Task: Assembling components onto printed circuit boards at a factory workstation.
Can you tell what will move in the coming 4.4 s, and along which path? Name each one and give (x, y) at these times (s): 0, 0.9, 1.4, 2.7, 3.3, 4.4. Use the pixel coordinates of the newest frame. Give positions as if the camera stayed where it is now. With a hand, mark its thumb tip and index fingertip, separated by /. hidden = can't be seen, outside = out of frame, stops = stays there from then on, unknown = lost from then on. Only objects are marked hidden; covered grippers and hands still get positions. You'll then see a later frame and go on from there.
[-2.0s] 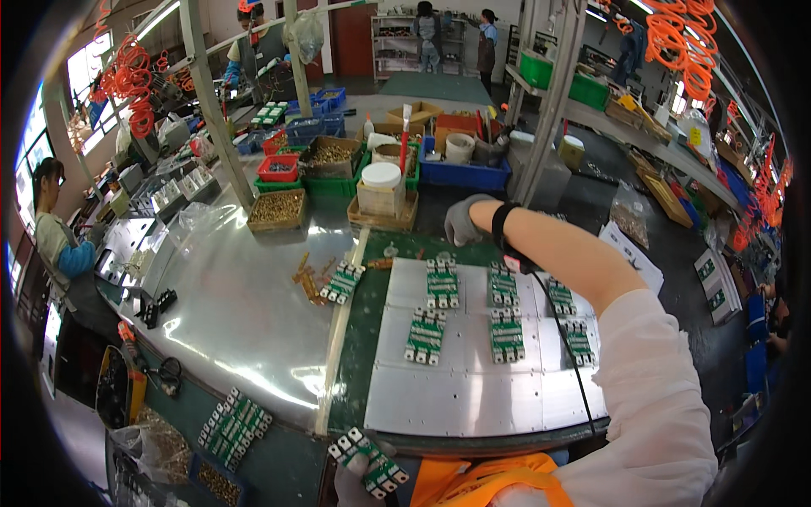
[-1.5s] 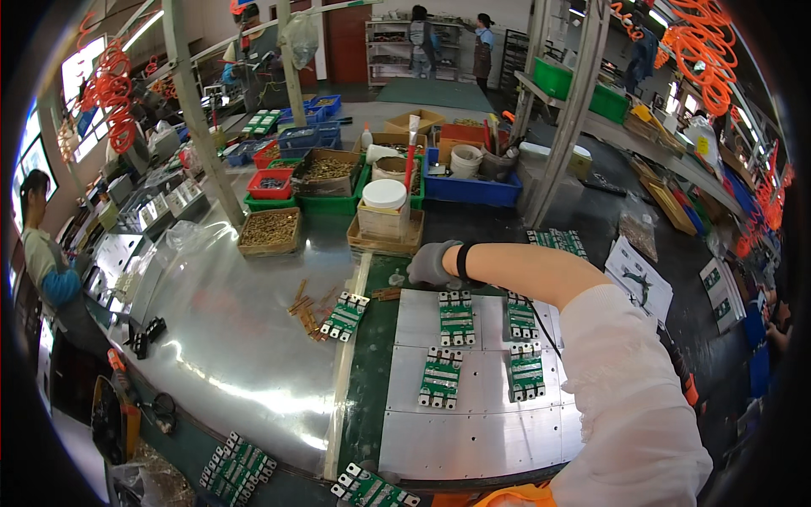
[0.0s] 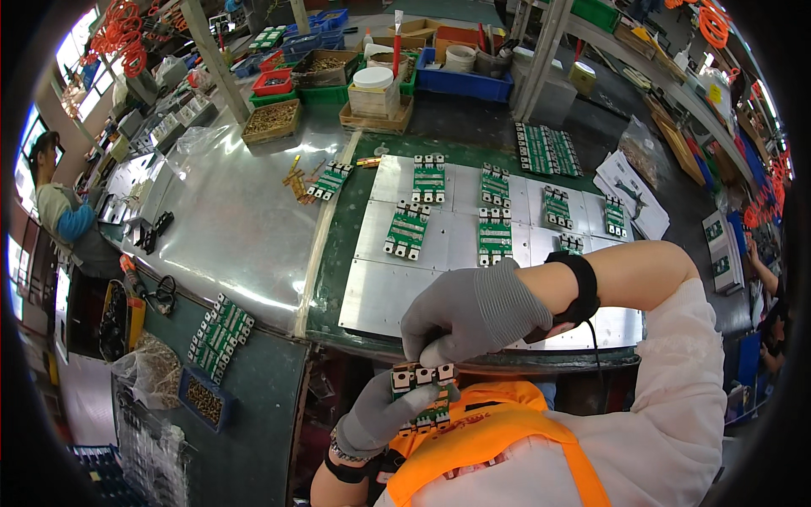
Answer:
green circuit board with six metal tabs: (424, 397) (435, 404) (435, 409) stops
thin copper strip: (418, 366) (435, 373) (437, 377) (445, 386) hidden hidden
left hand: (428, 389)/(443, 372) (438, 396)/(455, 380) (439, 399)/(456, 385) (445, 406)/(457, 389) (444, 400)/(461, 389) (443, 398)/(453, 382)
right hand: (434, 359)/(425, 354) (442, 372)/(436, 364) (445, 375)/(440, 367) (442, 381)/(436, 382) (461, 382)/(440, 380) (465, 376)/(417, 382)

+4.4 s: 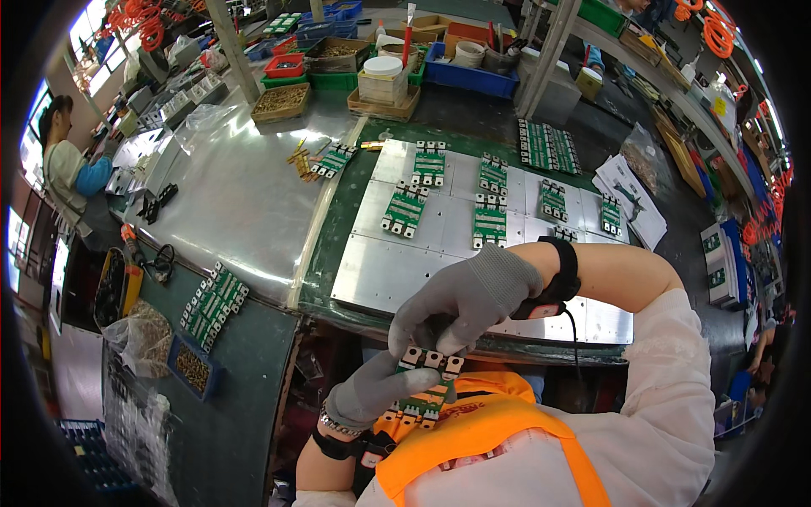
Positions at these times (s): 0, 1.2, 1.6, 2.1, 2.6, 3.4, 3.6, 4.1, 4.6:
green circuit board with six metal tabs: (422, 388) (348, 324) (343, 328) (336, 323) (322, 328) (298, 305) (289, 303) (310, 332) (317, 337)
thin copper strip: hidden hidden hidden hidden hidden (365, 146) (366, 279) (366, 323) (374, 331)
left hand: (429, 372)/(440, 359) (331, 312)/(355, 301) (331, 316)/(352, 303) (321, 320)/(340, 301) (306, 320)/(323, 314) (280, 308)/(286, 284) (284, 307)/(273, 277) (316, 339)/(279, 297) (326, 345)/(287, 299)
right hand: (452, 348)/(404, 352) (381, 148)/(380, 144) (387, 146)/(387, 143) (387, 150)/(384, 145) (387, 154)/(385, 149) (364, 144)/(359, 140) (367, 256)/(361, 258) (371, 310)/(366, 311) (381, 318)/(376, 317)

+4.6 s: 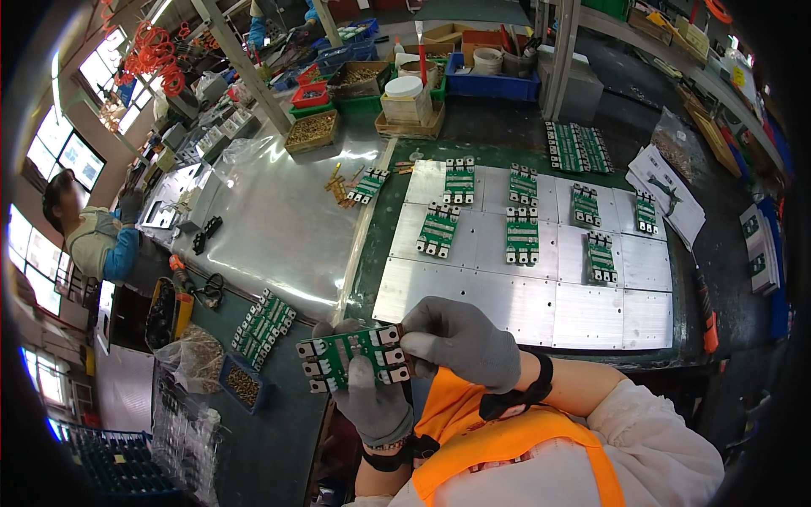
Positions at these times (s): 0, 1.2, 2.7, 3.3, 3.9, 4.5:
green circuit board with six metal tabs: (354, 357) (355, 364) (382, 354) (419, 332) (419, 295) (422, 290)
left hand: (360, 365)/(326, 323) (363, 368)/(343, 321) (397, 353)/(371, 323) (407, 324)/(424, 307) (395, 298)/(393, 280) (412, 321)/(385, 287)
right hand: (410, 339)/(407, 338) (416, 357)/(405, 351) (436, 347)/(420, 329) (445, 340)/(440, 327) (447, 324)/(439, 312) (448, 329)/(439, 317)

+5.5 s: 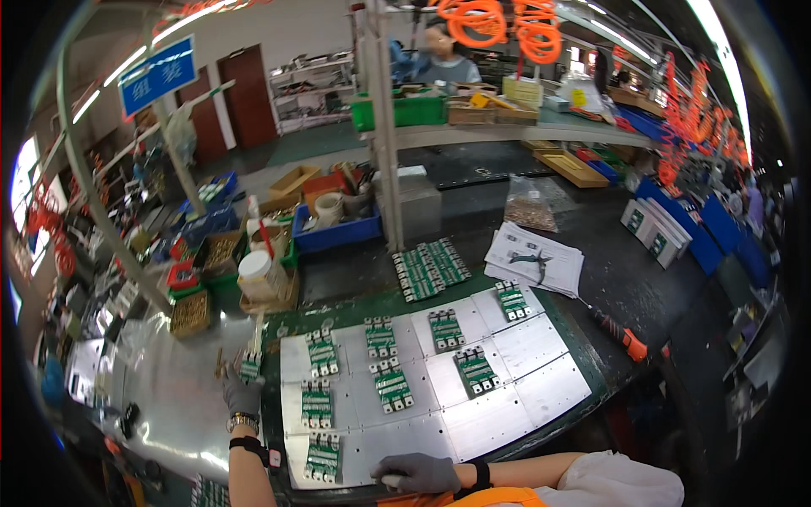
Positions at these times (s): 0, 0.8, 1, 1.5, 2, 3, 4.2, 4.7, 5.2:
green circuit board with six metal tabs: (251, 365) (247, 376) (229, 394) outside outside outside outside outside outside
left hand: (258, 383)/(227, 362) (259, 390)/(234, 377) (245, 406)/(211, 392) outside outside outside outside outside outside
right hand: (386, 480)/(375, 475) (390, 476)/(380, 472) (391, 473)/(382, 472) outside/(342, 499) outside/(333, 506) outside/(331, 492) outside/(342, 506) outside outside

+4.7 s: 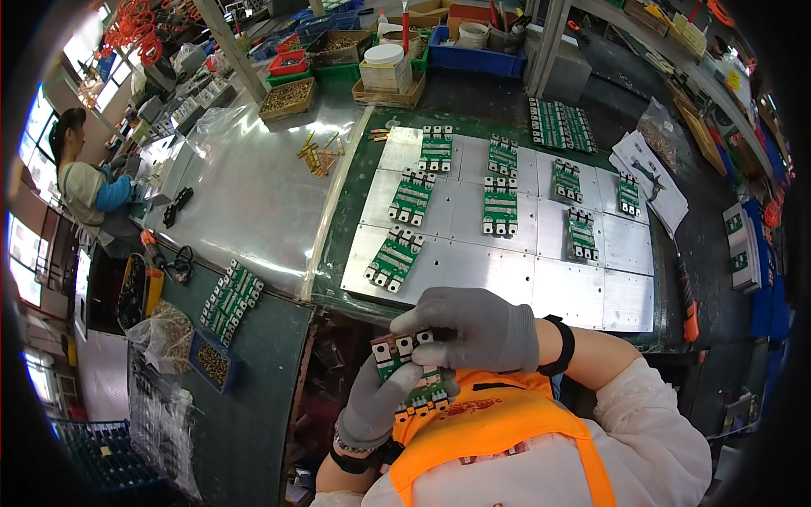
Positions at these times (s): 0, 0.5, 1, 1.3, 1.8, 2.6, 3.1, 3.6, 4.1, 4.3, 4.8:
green circuit board with six metal tabs: (413, 374) (419, 388) (424, 395) (424, 398) (426, 392) (317, 357) (315, 346) (322, 346) (326, 347) (323, 338) (325, 299)
thin copper strip: hidden hidden hidden hidden hidden hidden hidden hidden (388, 119) (391, 146) (408, 288)
left hand: (411, 368)/(432, 343) (422, 381)/(442, 364) (438, 390)/(451, 374) (438, 393)/(450, 377) (438, 391)/(451, 375) (303, 350)/(322, 333) (297, 336)/(312, 324) (305, 335)/(319, 323) (311, 335)/(321, 324) (311, 327)/(320, 315) (316, 304)/(313, 276)
right hand: (423, 356)/(398, 329) (426, 341)/(419, 344) (444, 359)/(436, 363) (445, 362)/(435, 365) (445, 357)/(438, 362) (357, 161)/(332, 163) (361, 143)/(359, 138) (372, 134)/(370, 135) (364, 100)/(364, 105) (365, 106)/(363, 111) (410, 273)/(395, 274)

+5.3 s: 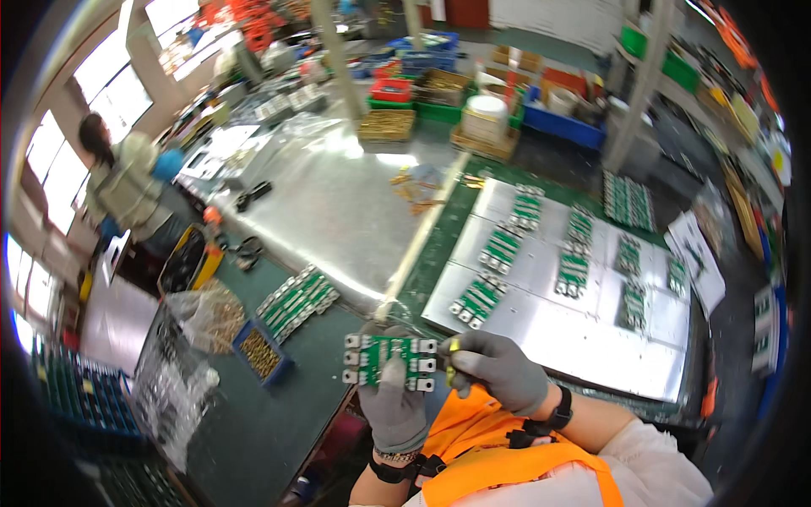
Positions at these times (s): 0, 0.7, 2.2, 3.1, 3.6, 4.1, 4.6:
green circuit board with six metal tabs: (390, 363) (447, 349) (468, 357) (462, 353) (541, 351) (566, 323) (566, 323)
left hand: (400, 363)/(386, 327) (439, 358)/(419, 313) (451, 367)/(430, 320) (448, 364)/(428, 323) (514, 355)/(519, 338) (522, 366)/(522, 352) (340, 295)/(312, 279)
right hand: (460, 356)/(445, 354) (472, 354)/(464, 354) (497, 361)/(482, 359) (485, 376)/(479, 363) (550, 368)/(539, 377) (576, 348)/(564, 352) (585, 363)/(574, 356)

